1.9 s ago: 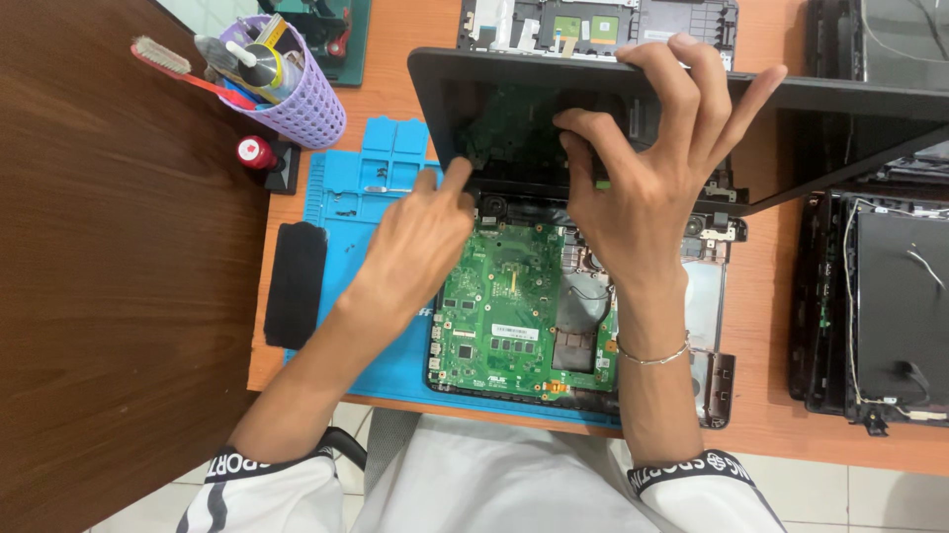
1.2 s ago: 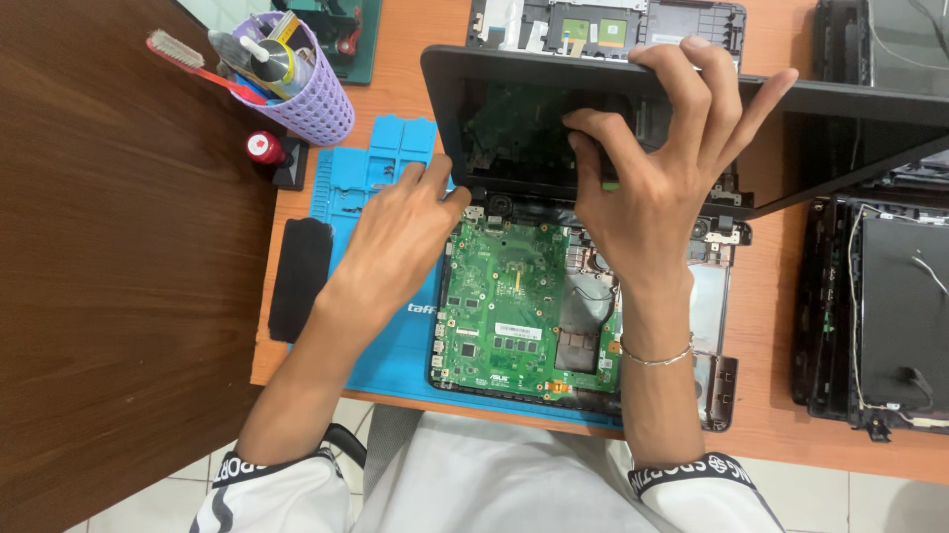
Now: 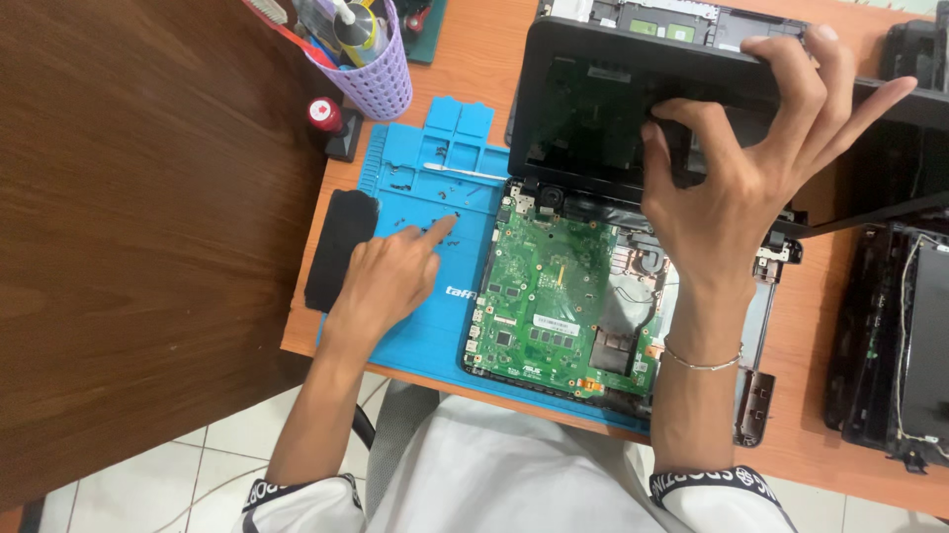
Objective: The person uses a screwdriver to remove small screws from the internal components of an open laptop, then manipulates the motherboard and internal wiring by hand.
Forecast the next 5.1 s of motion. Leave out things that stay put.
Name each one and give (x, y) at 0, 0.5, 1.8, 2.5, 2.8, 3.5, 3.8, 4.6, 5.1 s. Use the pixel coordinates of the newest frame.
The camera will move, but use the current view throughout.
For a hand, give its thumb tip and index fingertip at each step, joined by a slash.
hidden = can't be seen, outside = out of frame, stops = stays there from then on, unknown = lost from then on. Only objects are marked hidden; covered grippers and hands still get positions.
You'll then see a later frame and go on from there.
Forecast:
green-handled screwdriver: (423, 234) (423, 245) (427, 230) (560, 175) (567, 176) (568, 178) (572, 175) (560, 180) (513, 181)
open laptop's black screen lid: (727, 130) (719, 130) (718, 122) (766, 140) (769, 143) (769, 143) (768, 143) (766, 142) (771, 148)
left hand: (426, 254)/(447, 215) (421, 259)/(427, 204) (424, 241)/(424, 223) (539, 194)/(555, 166) (546, 192)/(562, 165) (548, 192)/(563, 167) (551, 194)/(573, 161) (550, 194)/(536, 183) (487, 209)/(497, 205)
right hand: (659, 143)/(657, 131) (666, 143)/(664, 130) (644, 152)/(644, 138) (607, 179)/(638, 162) (610, 174)/(637, 164) (623, 167)/(637, 163) (622, 169)/(637, 163) (625, 174)/(642, 157) (639, 146)/(642, 153)

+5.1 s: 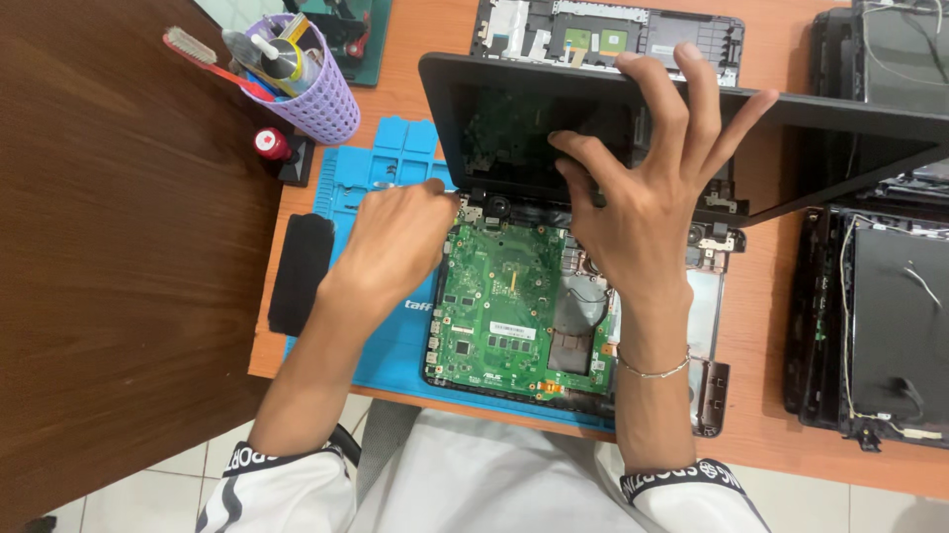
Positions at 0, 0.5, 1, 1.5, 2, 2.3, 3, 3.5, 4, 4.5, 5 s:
left hand: (427, 223)/(436, 218) (435, 221)/(441, 222) (463, 213)/(461, 220) (444, 217)/(443, 210) (445, 215)/(440, 204) (459, 218)/(467, 205) (445, 215)/(444, 209) (454, 222)/(457, 217) (455, 224)/(455, 220) (454, 222)/(451, 218) (443, 217)/(442, 217)
right hand: (553, 152)/(552, 158) (562, 142)/(552, 140) (573, 143)/(552, 130) stops

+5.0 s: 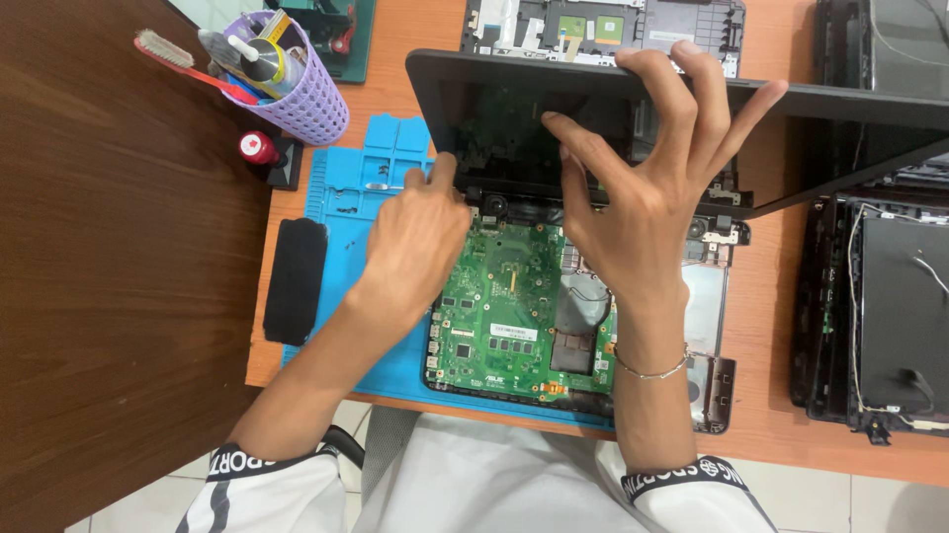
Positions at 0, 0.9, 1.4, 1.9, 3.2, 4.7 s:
green-handled screwdriver: hidden hidden (440, 218) (427, 222) (411, 247) (449, 223)
open laptop's black screen lid: (666, 138) (665, 135) (669, 125) (673, 117) (668, 106) (668, 106)
left hand: (435, 219)/(433, 218) (445, 221)/(443, 218) (433, 220)/(420, 215) (424, 229)/(410, 217) (405, 256)/(396, 254) (445, 227)/(429, 236)
right hand: (561, 140)/(542, 133) (564, 141)/(542, 132) (568, 131)/(562, 122) (572, 128)/(561, 115) (495, 246)/(491, 233) (488, 248)/(486, 220)

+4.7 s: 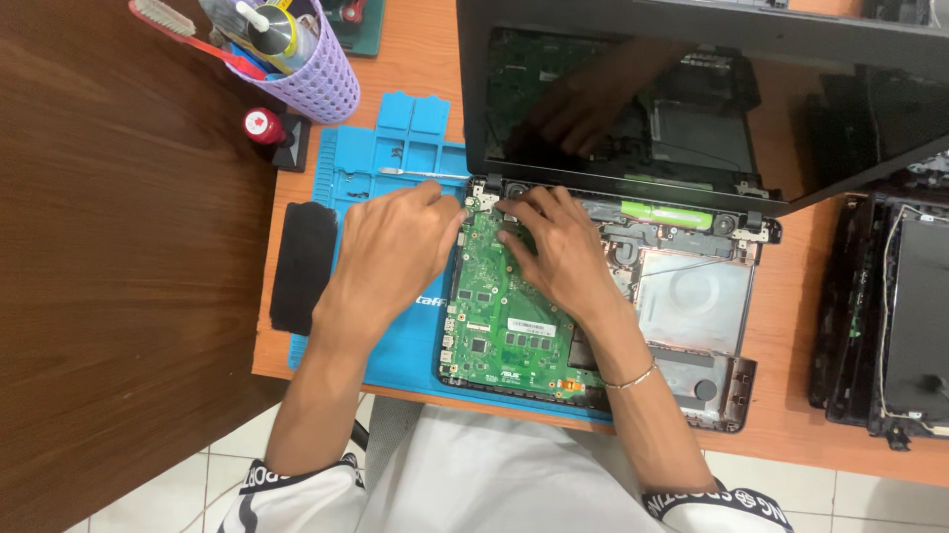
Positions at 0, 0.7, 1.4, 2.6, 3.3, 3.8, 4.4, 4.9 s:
green-handled screwdriver: (466, 210) hidden hidden (300, 245) (296, 261) stops
left hand: (462, 215)/(444, 223) (480, 224)/(480, 221) (472, 227)/(475, 218) (309, 239)/(294, 237) (306, 251)/(298, 254) (312, 249)/(305, 250) stops
right hand: (504, 237)/(503, 207) (503, 234)/(503, 206) (498, 236)/(498, 206) (422, 230)/(411, 216) (409, 222)/(406, 212) (409, 227)/(399, 214) (387, 241)/(390, 221) (386, 236)/(388, 222)

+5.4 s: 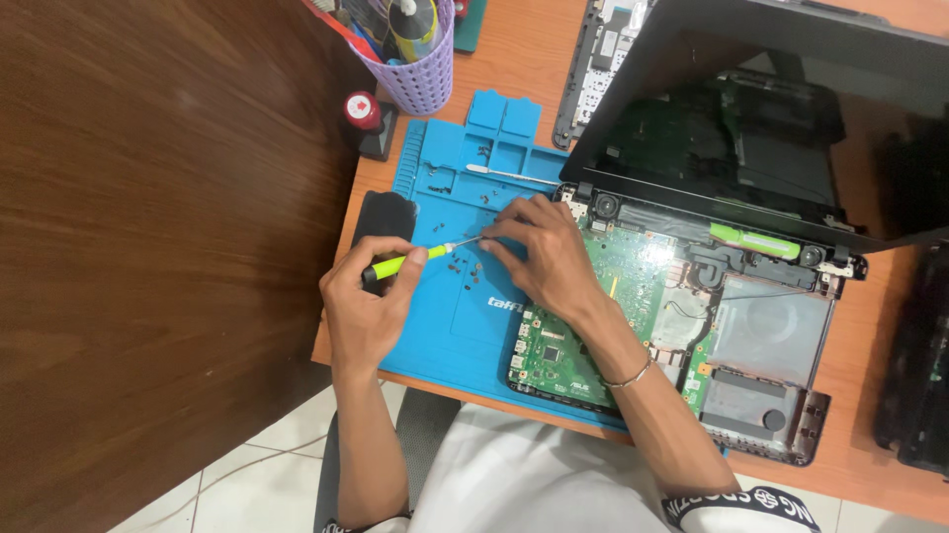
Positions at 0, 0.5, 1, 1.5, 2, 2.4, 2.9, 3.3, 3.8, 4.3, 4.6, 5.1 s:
green-handled screwdriver: (408, 259) (452, 266) (523, 265) (565, 223) (577, 213) (600, 214) hidden hidden hidden hidden hidden hidden
left hand: (422, 250)/(412, 250) (467, 257)/(455, 256) (542, 262)/(526, 260) (590, 221)/(573, 216) (602, 211)/(582, 208) (603, 226)/(603, 205) (574, 214)/(592, 190) (572, 214)/(580, 206) (581, 214)/(583, 209) (571, 206)/(566, 203) (577, 214)/(576, 214) (581, 211)/(556, 208)
right hand: (486, 252)/(486, 238) (529, 263)/(533, 249) (578, 267)/(585, 254) (606, 264)/(622, 229) (606, 263)/(618, 231) (608, 259)/(614, 227) (610, 259)/(613, 227) (606, 260)/(614, 229) (607, 261)/(615, 228) (610, 251)/(620, 214) (609, 255)/(621, 220) (601, 261)/(612, 224)

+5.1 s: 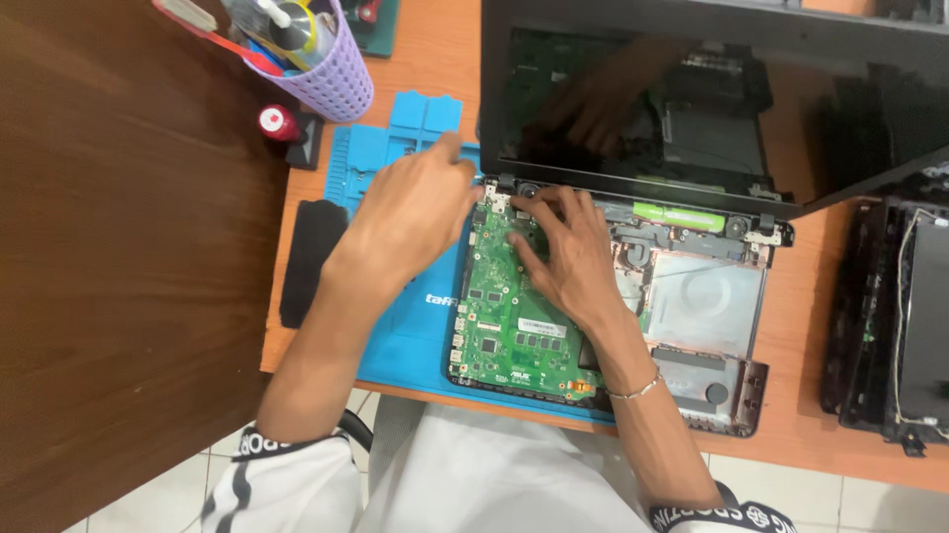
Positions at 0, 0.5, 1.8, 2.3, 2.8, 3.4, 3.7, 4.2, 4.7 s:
green-handled screwdriver: hidden (363, 227) (406, 241) (442, 239) (466, 214) (487, 196) hidden hidden hidden
left hand: (476, 190)/(455, 190) (365, 227)/(356, 230) (400, 243)/(399, 242) (445, 239)/(440, 239) (475, 216)/(453, 217) (488, 202)/(475, 197) (482, 199)/(495, 189) (483, 201)/(486, 193) (495, 213)/(507, 196)
right hand: (509, 237)/(513, 200) (466, 245)/(462, 212) (476, 242)/(478, 228) (507, 247)/(516, 233) (521, 246)/(533, 206) (531, 241)/(539, 212) stops

